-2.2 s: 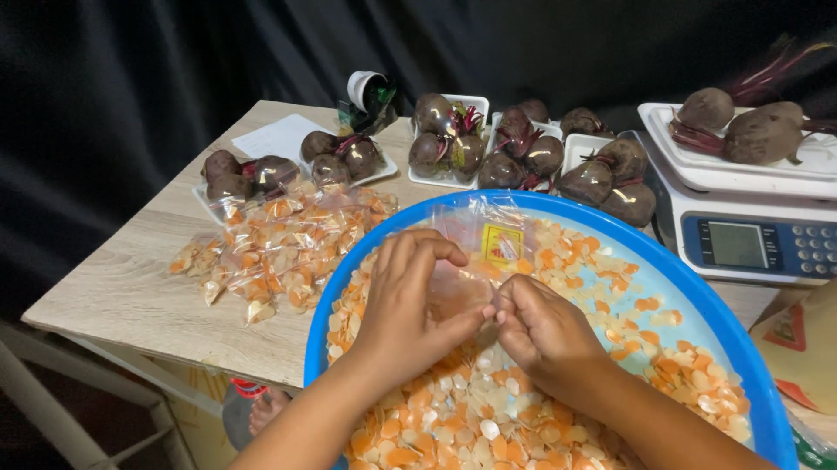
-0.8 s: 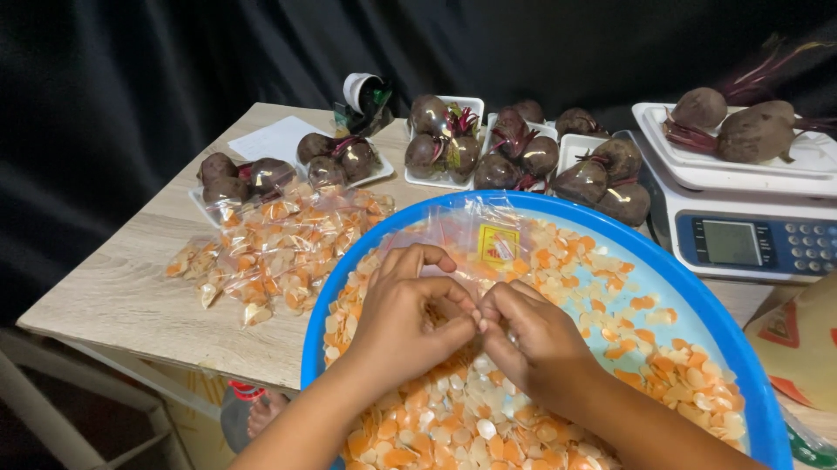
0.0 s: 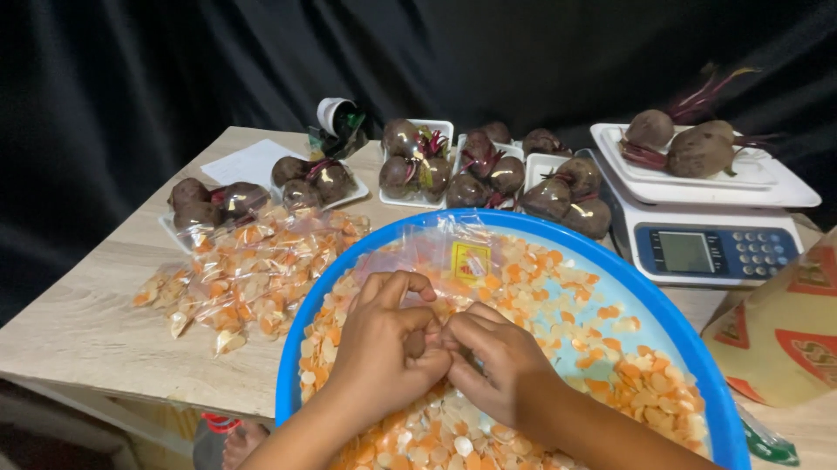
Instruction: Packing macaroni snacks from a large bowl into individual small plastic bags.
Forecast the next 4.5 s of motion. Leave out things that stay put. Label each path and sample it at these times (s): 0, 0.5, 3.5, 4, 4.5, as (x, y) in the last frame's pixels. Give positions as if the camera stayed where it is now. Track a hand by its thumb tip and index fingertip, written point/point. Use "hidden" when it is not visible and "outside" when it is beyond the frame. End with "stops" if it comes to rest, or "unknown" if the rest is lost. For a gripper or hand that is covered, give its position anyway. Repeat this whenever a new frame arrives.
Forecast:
small clear plastic bag: (437, 333) (441, 330) (421, 316) (429, 307) (407, 314)
left hand: (438, 345)/(428, 351) (437, 351)/(434, 350) (392, 321)/(407, 309) unknown
right hand: (453, 357)/(457, 359) (453, 345)/(458, 335) (459, 334)/(451, 297) (452, 317)/(450, 291) (400, 442)/(387, 419)

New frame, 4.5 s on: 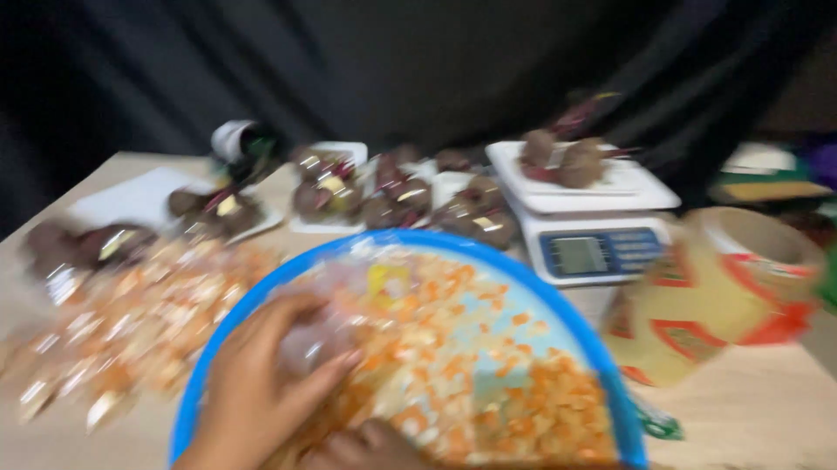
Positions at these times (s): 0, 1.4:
small clear plastic bag: (314, 347) (396, 397)
left hand: (353, 359)/(325, 308) (417, 426)/(381, 376)
right hand: outside/(307, 462) (420, 288)/(420, 313)

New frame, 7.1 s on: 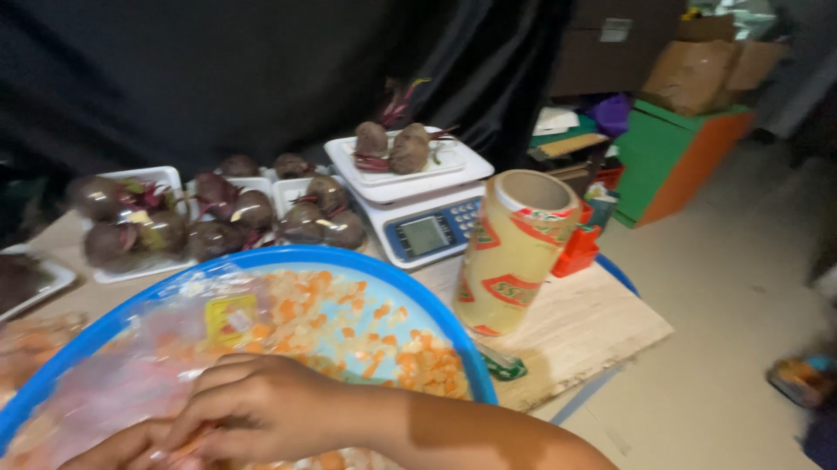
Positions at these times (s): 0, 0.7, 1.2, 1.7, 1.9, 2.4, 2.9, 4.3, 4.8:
small clear plastic bag: (177, 458) (156, 468) (157, 457) (160, 466) outside outside outside (81, 441) (174, 455)
left hand: (203, 457)/(209, 437) outside/(214, 428) (133, 456)/(211, 415) (143, 456)/(211, 436) (146, 448)/(200, 455) (159, 446)/(205, 436) (160, 459)/(195, 459) (57, 415)/(108, 368) outside/(194, 433)
right hand: (191, 443)/(171, 442) (189, 429)/(176, 427) (198, 405)/(184, 406) (188, 427)/(176, 427) (178, 451)/(164, 440) (184, 429)/(184, 434) (161, 462)/(166, 467) outside (204, 392)/(199, 384)

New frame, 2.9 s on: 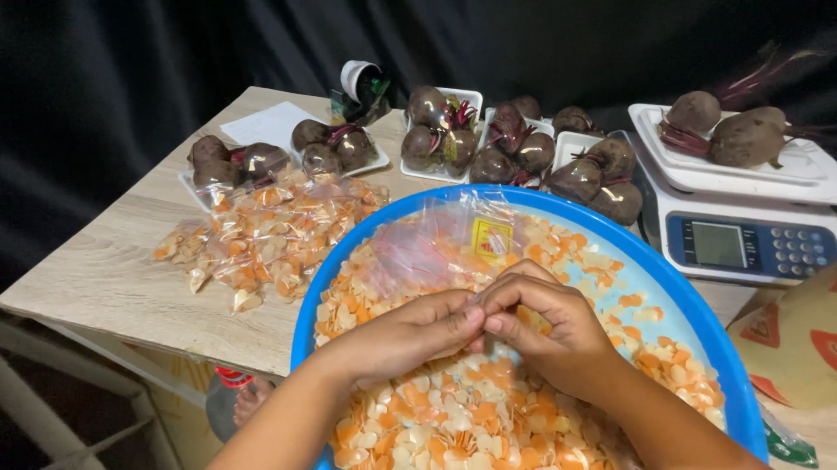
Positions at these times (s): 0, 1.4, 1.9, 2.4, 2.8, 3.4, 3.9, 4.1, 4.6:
small clear plastic bag: (481, 326) (436, 276) (485, 321) (477, 321) (480, 312) (459, 331) stops
left hand: (479, 317)/(487, 332) (430, 251)/(442, 234) (479, 342)/(483, 312) (485, 338)/(483, 310) (470, 297)/(490, 316) (473, 298)/(502, 316) (462, 282)/(498, 298) (464, 286)/(499, 290) (477, 315)/(504, 315)
right hand: (488, 320)/(482, 325) (459, 361)/(453, 363) (501, 286)/(501, 277) (506, 292)/(493, 283) (509, 298)/(493, 292) (488, 317)/(475, 314) (498, 304)/(498, 288) (487, 315)/(479, 316) (492, 314)/(476, 310)

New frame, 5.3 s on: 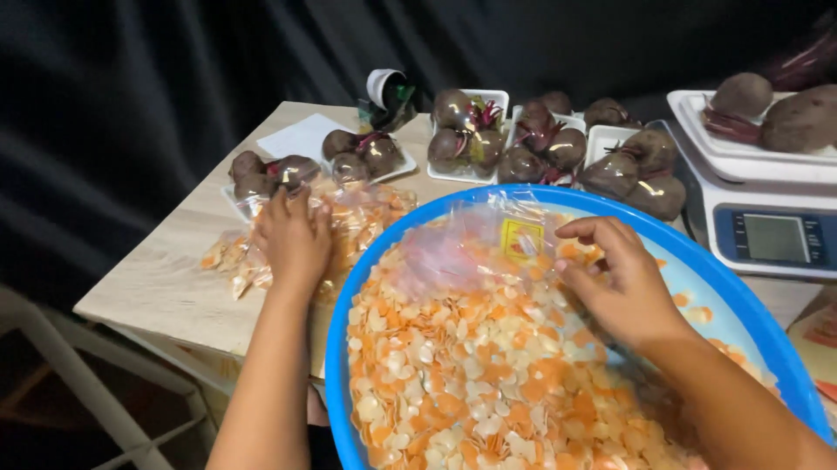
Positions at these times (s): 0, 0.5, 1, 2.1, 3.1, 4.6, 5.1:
small clear plastic bag: hidden hidden (466, 271) (503, 303) (506, 330) (456, 317) (479, 315)
left hand: (325, 207)/(308, 192) (439, 298)/(448, 274) (442, 302)/(453, 284) (475, 292)/(481, 279) (494, 326)/(493, 317) (445, 329)/(452, 324) unknown
right hand: (560, 266)/(563, 233) (550, 279)/(544, 264) (550, 281)/(543, 271) (526, 307)/(518, 306) (522, 313)/(512, 321) (495, 322)/(495, 314) (502, 322)/(504, 315)

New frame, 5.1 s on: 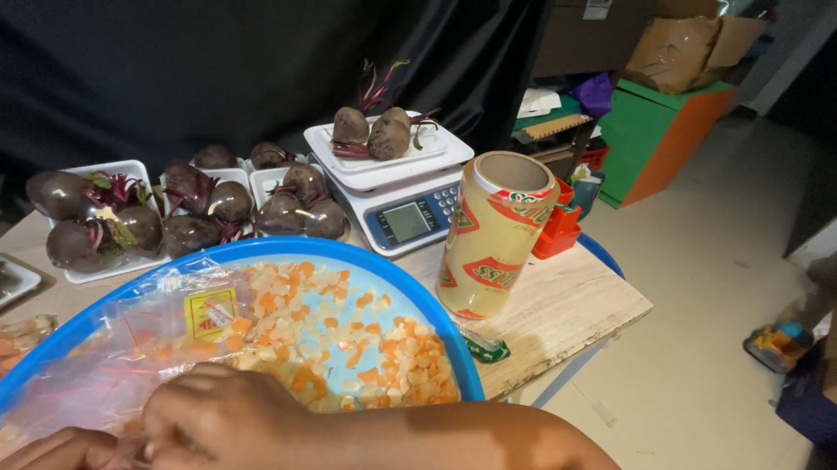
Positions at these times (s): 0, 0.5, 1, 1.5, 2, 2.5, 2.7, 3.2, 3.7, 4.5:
small clear plastic bag: (139, 452) (149, 437) (154, 440) (151, 439) (141, 441) (28, 460) (17, 460) (48, 460) (168, 469) outside
handful of orange and white macaroni snacks: hidden hidden hidden hidden hidden hidden hidden (204, 436) (224, 374) (212, 388)
right hand: (161, 448)/(167, 435) (179, 429)/(158, 411) (154, 442)/(155, 393) (158, 436)/(159, 389) (154, 444)/(157, 392) outside/(163, 462) outside (190, 458)/(171, 442) (209, 325)/(199, 342) (198, 331)/(181, 349)

